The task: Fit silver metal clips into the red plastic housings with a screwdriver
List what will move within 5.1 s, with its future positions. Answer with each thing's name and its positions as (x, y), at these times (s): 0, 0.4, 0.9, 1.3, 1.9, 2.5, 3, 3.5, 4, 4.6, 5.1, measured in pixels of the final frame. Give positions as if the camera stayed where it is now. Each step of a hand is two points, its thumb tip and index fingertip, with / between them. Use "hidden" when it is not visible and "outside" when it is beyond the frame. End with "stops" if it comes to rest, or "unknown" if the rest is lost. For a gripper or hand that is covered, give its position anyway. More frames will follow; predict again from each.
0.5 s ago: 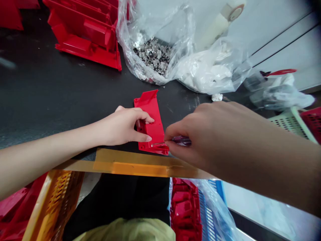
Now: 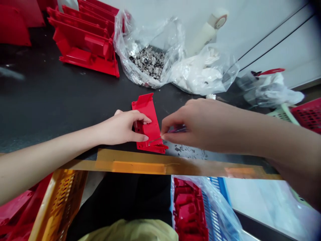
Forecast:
dark-handled screwdriver: (172, 133) (188, 141) (180, 142) (180, 144) (179, 143) (179, 142) (178, 142) (178, 140) stops
red plastic housing: (148, 125) (151, 124) (152, 125) (153, 127) (155, 127) (154, 127) (155, 126) stops
left hand: (149, 138)/(150, 124) (153, 136)/(154, 120) (157, 142)/(155, 126) (163, 145)/(148, 129) (160, 142)/(145, 130) (161, 143)/(146, 129) (156, 141)/(150, 129) (157, 139)/(146, 128) (157, 140)/(147, 127) (156, 139)/(147, 128) (161, 139)/(148, 127)
right hand: (168, 134)/(172, 140) (185, 145)/(177, 143) (176, 145)/(172, 143) (177, 145)/(172, 143) (174, 145)/(171, 144) (173, 143)/(169, 145) (175, 143)/(172, 142) (174, 141)/(167, 142) stops

